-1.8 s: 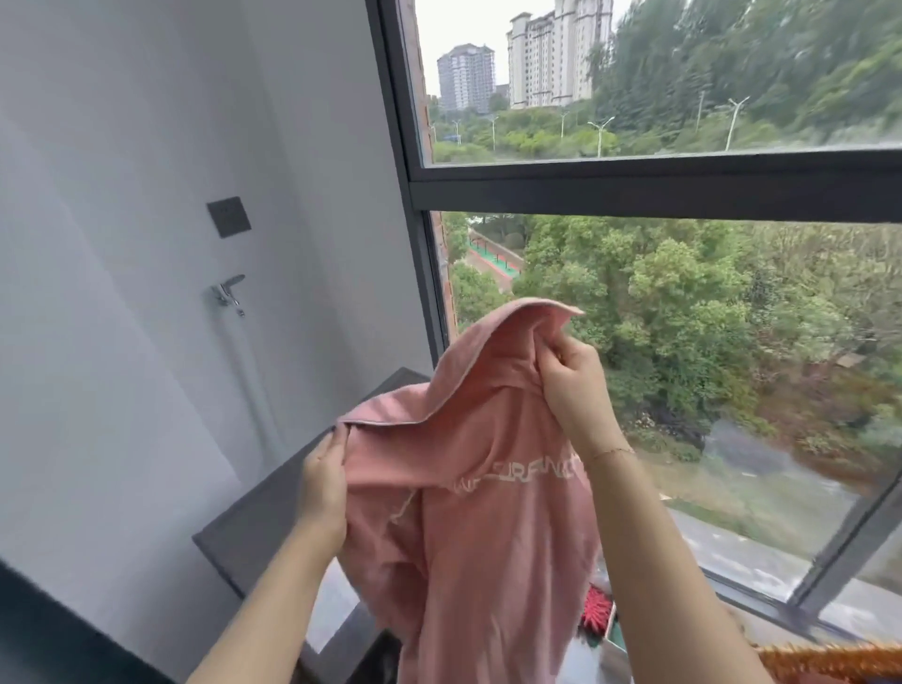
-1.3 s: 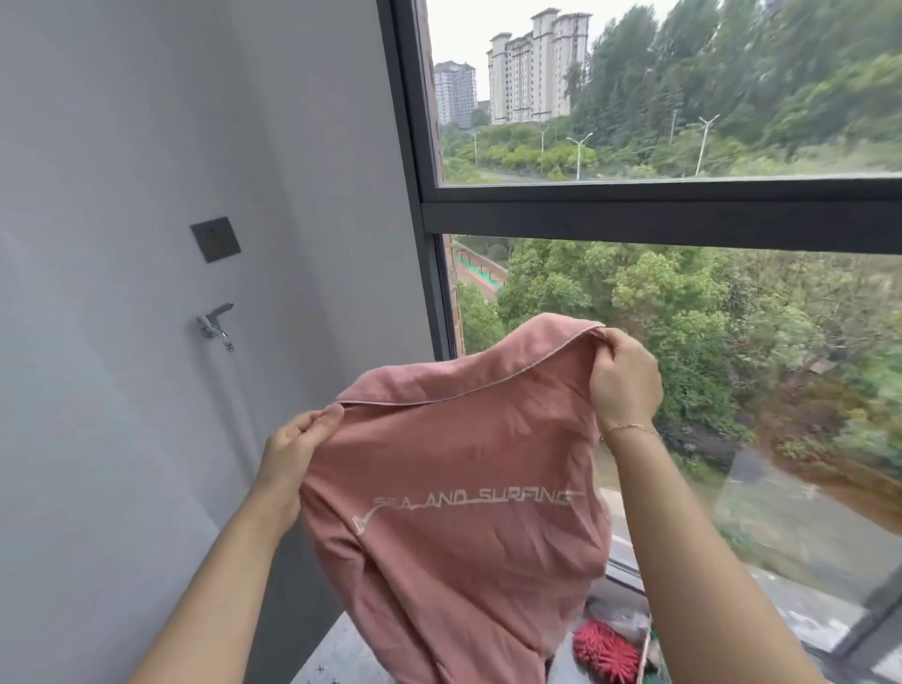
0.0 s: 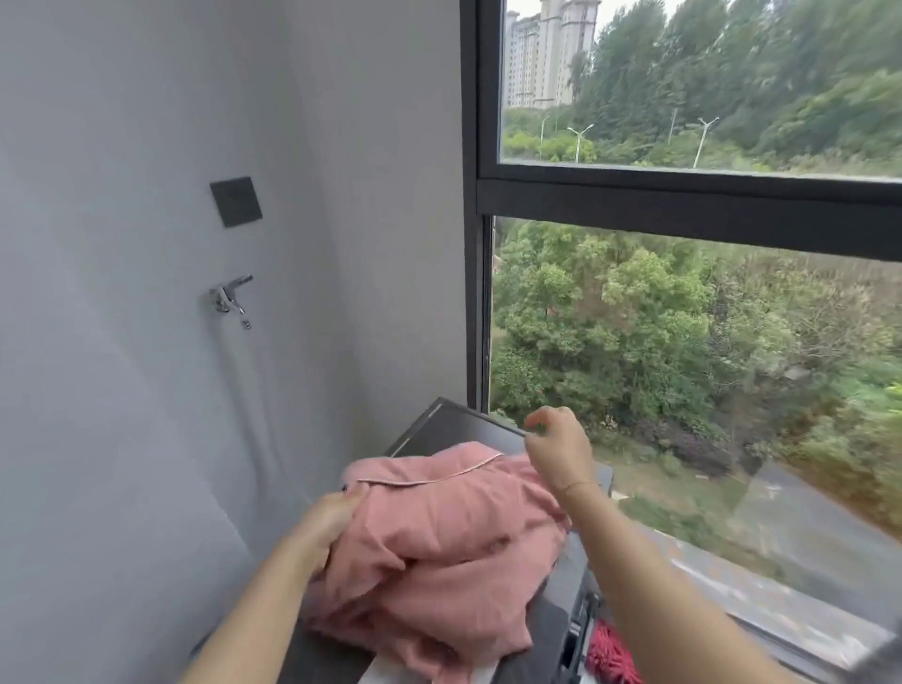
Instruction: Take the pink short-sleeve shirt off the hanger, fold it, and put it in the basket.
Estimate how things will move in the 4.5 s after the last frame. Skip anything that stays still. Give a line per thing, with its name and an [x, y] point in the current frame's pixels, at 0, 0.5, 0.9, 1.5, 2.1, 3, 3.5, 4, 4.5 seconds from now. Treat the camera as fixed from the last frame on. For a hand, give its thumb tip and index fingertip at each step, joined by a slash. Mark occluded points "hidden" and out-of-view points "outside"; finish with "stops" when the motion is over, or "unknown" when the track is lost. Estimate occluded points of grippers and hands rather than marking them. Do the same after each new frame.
pink collared shirt with white lettering: [444, 550] [431, 565] [426, 570] [420, 444] [473, 357] [519, 399] [568, 360] [391, 493] [412, 500]
left hand: [367, 490]/[368, 509] [371, 527]/[365, 537] [342, 478]/[353, 503] [249, 232]/[277, 246] [266, 8]/[290, 61] [427, 230]/[413, 264] [469, 281]/[470, 230] [287, 469]/[287, 470] [281, 567]/[289, 575]
right hand: [534, 441]/[523, 428] [512, 471]/[496, 462] [492, 480]/[494, 488] [491, 325]/[520, 298] [673, 98]/[654, 138] [688, 216]/[691, 228] [689, 162]/[684, 174] [396, 379]/[401, 372] [372, 549]/[387, 521]

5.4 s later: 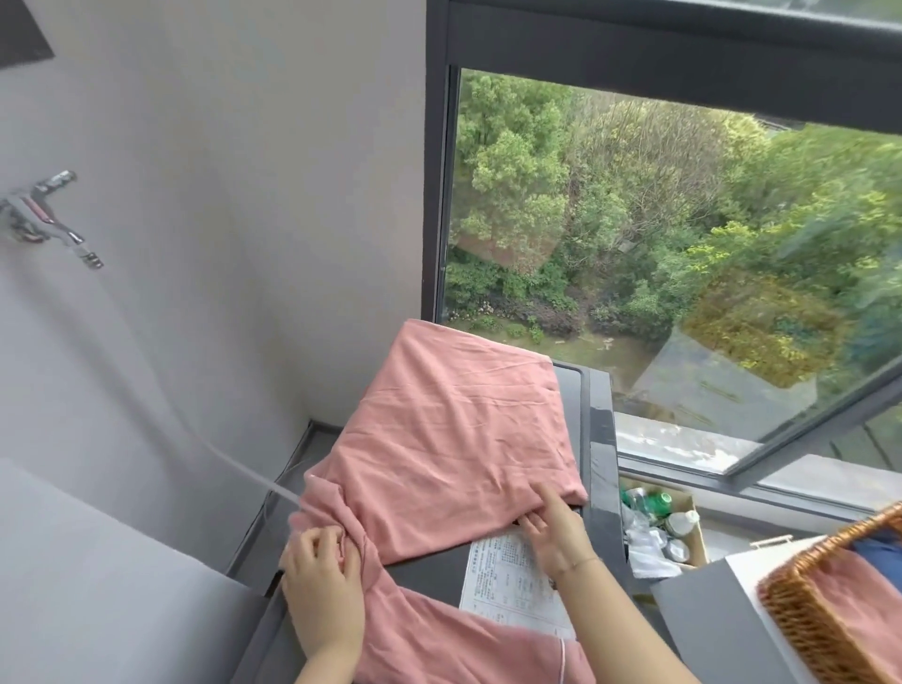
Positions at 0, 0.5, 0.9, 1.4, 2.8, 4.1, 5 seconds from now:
pink collared shirt with white lettering: [444, 458] [489, 453] [492, 494] [483, 529] [462, 528] [464, 472] [467, 484]
left hand: [351, 556]/[343, 552] [347, 473]/[360, 489] [363, 605]/[371, 635] outside [433, 581]/[419, 516] [447, 530]/[451, 530] [466, 575]/[445, 561]
right hand: [522, 479]/[524, 481] [647, 466]/[662, 463] [639, 556]/[633, 547] [627, 585]/[621, 590] [572, 646]/[563, 653] [576, 432]/[593, 425] [591, 468]/[602, 455]

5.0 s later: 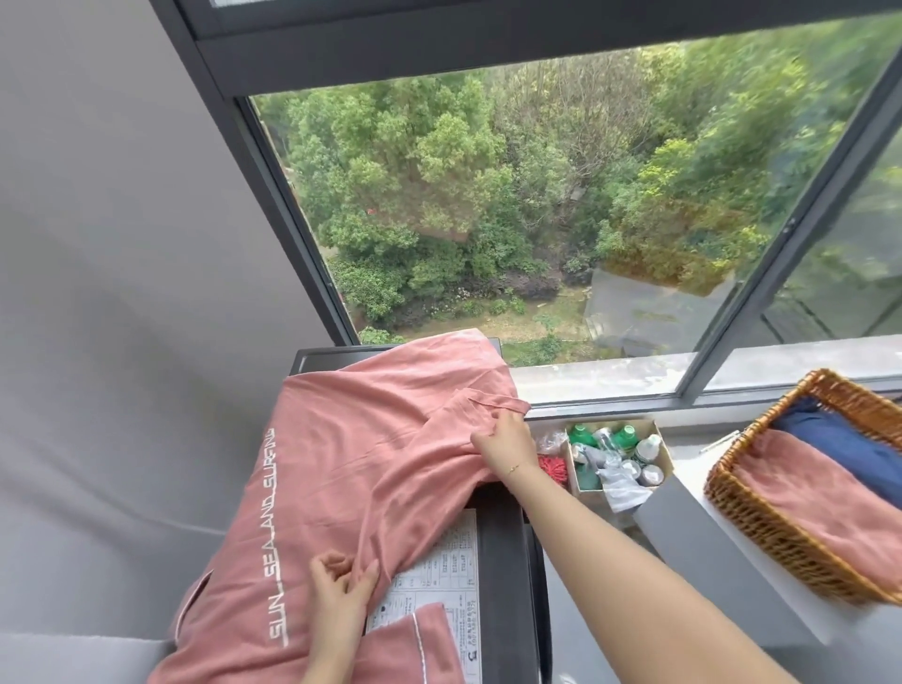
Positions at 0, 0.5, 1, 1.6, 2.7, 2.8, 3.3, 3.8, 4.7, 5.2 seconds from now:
pink collared shirt with white lettering: [359, 487] [350, 483] [390, 504] [378, 532] [348, 556] [336, 555] [358, 481] [354, 470] [369, 472] [389, 488]
left hand: [374, 571]/[350, 565] [343, 528]/[362, 534] [417, 663]/[404, 564] [376, 672]/[415, 636] outside outside [221, 534]/[214, 533] [201, 545]/[209, 538] [408, 568]/[402, 519] [415, 646]/[447, 568]
right hand: [477, 436]/[493, 420] [512, 358]/[512, 369] [594, 550]/[615, 559] [571, 588]/[588, 575] [528, 595]/[515, 585] [526, 584]/[514, 580] [483, 489]/[469, 463] [477, 461]/[480, 464] [526, 480]/[530, 491] [623, 509]/[626, 508]

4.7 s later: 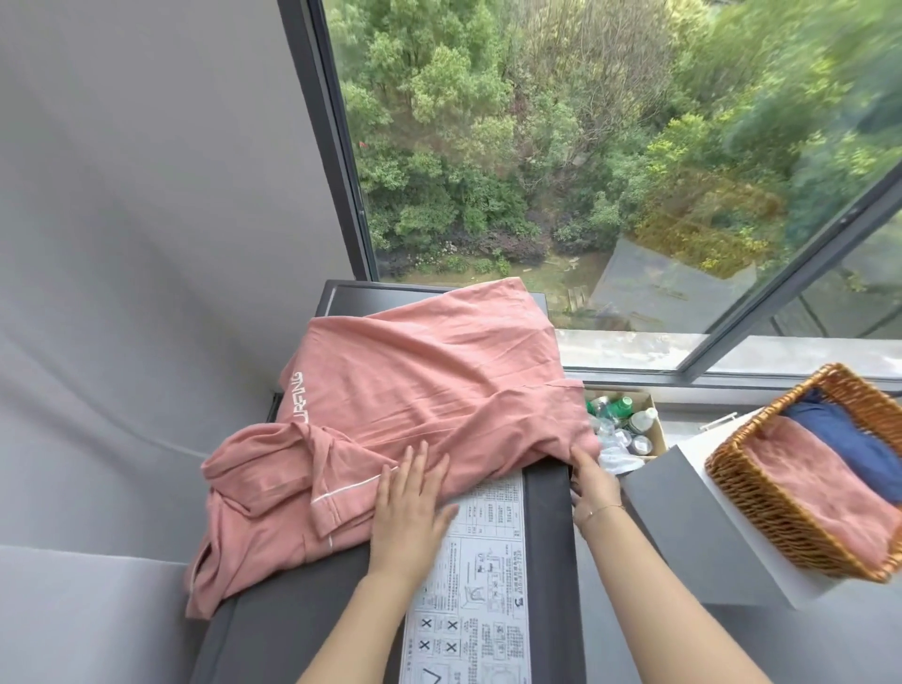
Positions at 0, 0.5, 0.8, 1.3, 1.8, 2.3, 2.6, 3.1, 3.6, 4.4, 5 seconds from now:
pink collared shirt with white lettering: [409, 416] [432, 434] [436, 456] [430, 450] [421, 445] [422, 448] [429, 443] [433, 450] [412, 462] [379, 490] [395, 479]
left hand: [450, 514]/[443, 466] [458, 588]/[490, 517] [508, 515]/[509, 491] [480, 485]/[486, 490] [469, 480]/[466, 478] [521, 480]/[517, 487] [508, 459]/[500, 468] [445, 473]/[419, 496] [275, 529]/[242, 508] [241, 557]/[238, 553] [344, 536]/[347, 524]
right hand: [569, 440]/[567, 450] [665, 476]/[663, 475] [646, 496]/[650, 469] [583, 459]/[574, 458] [620, 429]/[608, 425] [620, 477]/[622, 489] [621, 424]/[621, 431] [543, 462]/[535, 429] [447, 502]/[462, 513] [521, 367]/[542, 373] [611, 387]/[628, 391]

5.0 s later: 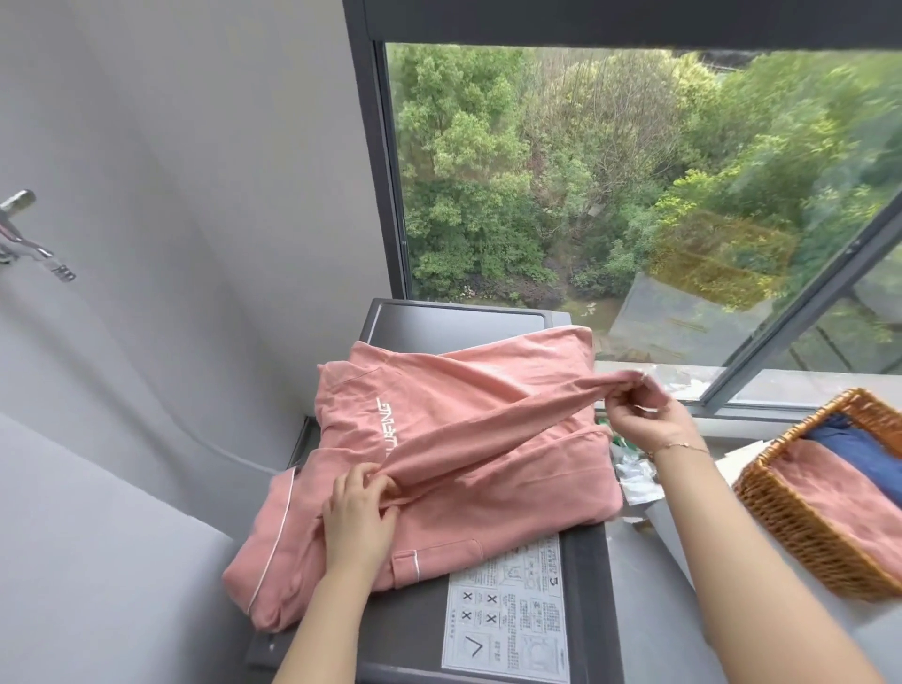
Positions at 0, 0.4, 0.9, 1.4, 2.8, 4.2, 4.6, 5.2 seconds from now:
pink collared shirt with white lettering: [444, 458] [454, 451] [458, 459] [461, 461] [450, 462] [447, 450] [449, 445] [431, 485]
left hand: [394, 514]/[398, 501] [370, 491]/[377, 502] [338, 543]/[362, 516] [316, 556]/[340, 546] [443, 482]/[419, 453] [336, 375]/[336, 382] [346, 369]/[338, 369] [328, 467]/[327, 414]
right hand: [637, 379]/[653, 380] [625, 400]/[608, 390] [608, 427]/[612, 421] [658, 428]/[657, 423] [535, 455]/[539, 420] [485, 334]/[488, 334] [458, 351]/[452, 347] [494, 440]/[490, 433]

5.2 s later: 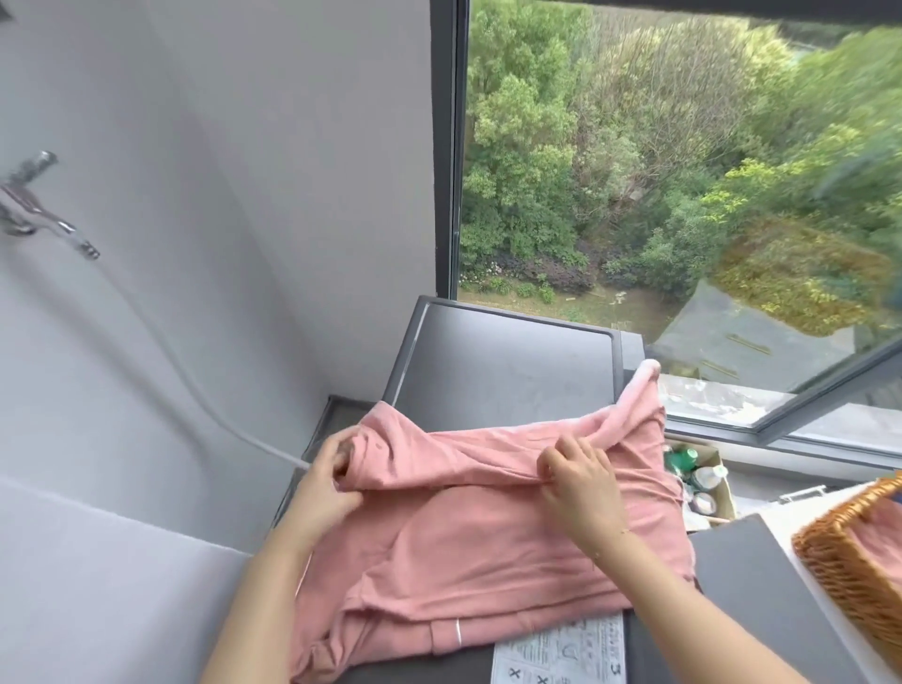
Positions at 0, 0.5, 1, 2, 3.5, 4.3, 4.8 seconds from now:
pink collared shirt with white lettering: [479, 536] [471, 547] [494, 537] [524, 529] [559, 520] [531, 531] [474, 537]
left hand: [366, 504]/[366, 437] [347, 513]/[383, 498] [471, 460]/[485, 449] [536, 506]/[533, 475] [634, 406]/[620, 424] [543, 426]/[552, 421] [355, 453]/[353, 478]
right hand: [553, 489]/[549, 480] [569, 499]/[556, 485] [633, 434]/[632, 429] [681, 466]/[697, 466] [713, 426]/[701, 420] [671, 446]/[657, 428] [485, 531]/[473, 504]

